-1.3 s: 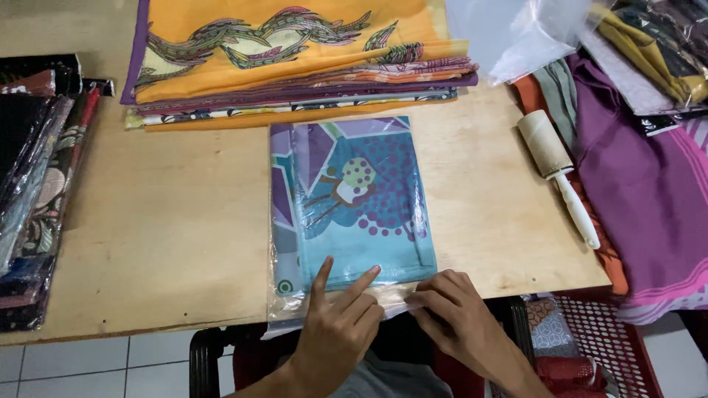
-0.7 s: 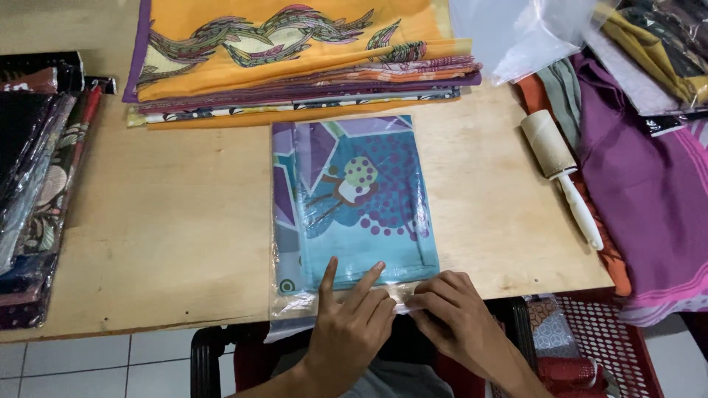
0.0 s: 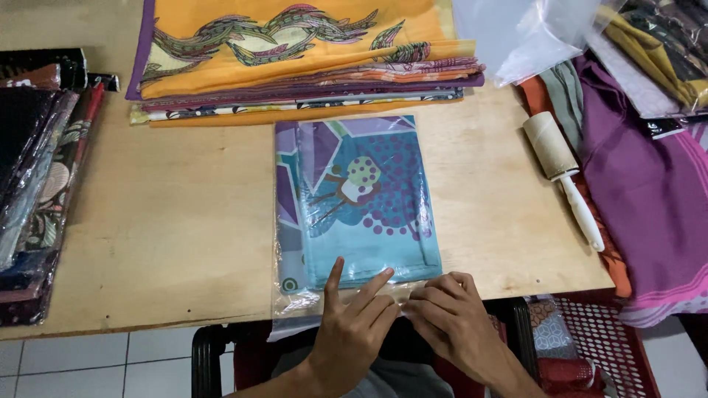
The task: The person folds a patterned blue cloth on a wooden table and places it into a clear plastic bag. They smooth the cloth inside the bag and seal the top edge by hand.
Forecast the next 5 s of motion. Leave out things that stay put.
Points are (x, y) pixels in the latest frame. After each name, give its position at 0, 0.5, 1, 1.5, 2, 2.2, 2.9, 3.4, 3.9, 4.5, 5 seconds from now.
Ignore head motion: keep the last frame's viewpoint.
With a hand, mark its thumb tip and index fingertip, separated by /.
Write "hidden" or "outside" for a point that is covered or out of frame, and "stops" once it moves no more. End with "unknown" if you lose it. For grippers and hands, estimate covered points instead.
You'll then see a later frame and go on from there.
blue patterned cloth in clear plastic bag: (354, 211) (355, 211) (354, 212) (354, 212) (353, 212) (352, 213) (351, 211) (351, 209) (351, 212) (362, 229) (374, 215)
left hand: (396, 304)/(394, 314) (396, 305)/(390, 320) (396, 308)/(391, 319) (395, 310)/(389, 322) (394, 307)/(387, 318) (380, 313)/(378, 311) (318, 328)/(322, 328) (303, 318)/(297, 321) (291, 317)/(292, 320) (334, 218)/(330, 195) (291, 262)/(276, 232)
right hand: (407, 315)/(400, 309) (416, 314)/(414, 313) (428, 314)/(425, 315) (436, 311)/(436, 317) (449, 316)/(443, 312) (445, 317)/(443, 311) (443, 326)/(444, 316) (445, 318)/(451, 315) (453, 311)/(447, 299) (463, 271)/(463, 275) (469, 156)/(463, 147)

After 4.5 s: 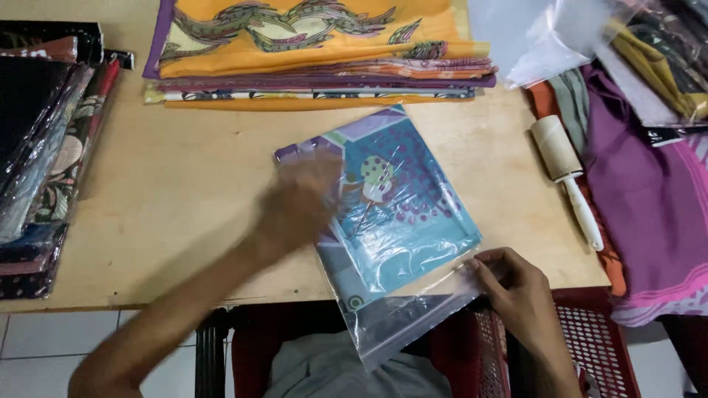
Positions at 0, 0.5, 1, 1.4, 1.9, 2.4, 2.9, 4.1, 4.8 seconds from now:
blue patterned cloth in clear plastic bag: (377, 217) (387, 205) (380, 220) (377, 212) (373, 200) (372, 201) (372, 202) (267, 216) outside
left hand: (353, 204)/(349, 181) (305, 246)/(290, 216) (371, 231)/(370, 204) (328, 212)/(319, 173) (366, 145)/(348, 114) (369, 146)/(349, 113) (367, 145)/(349, 117) (194, 207)/(191, 171) outside
right hand: (473, 263)/(472, 267) (481, 153)/(476, 145) (361, 131)/(360, 100) (381, 161)/(399, 132) (381, 131)/(397, 106) (378, 141)/(395, 111) (381, 138)/(396, 113) (334, 207)/(330, 183) outside

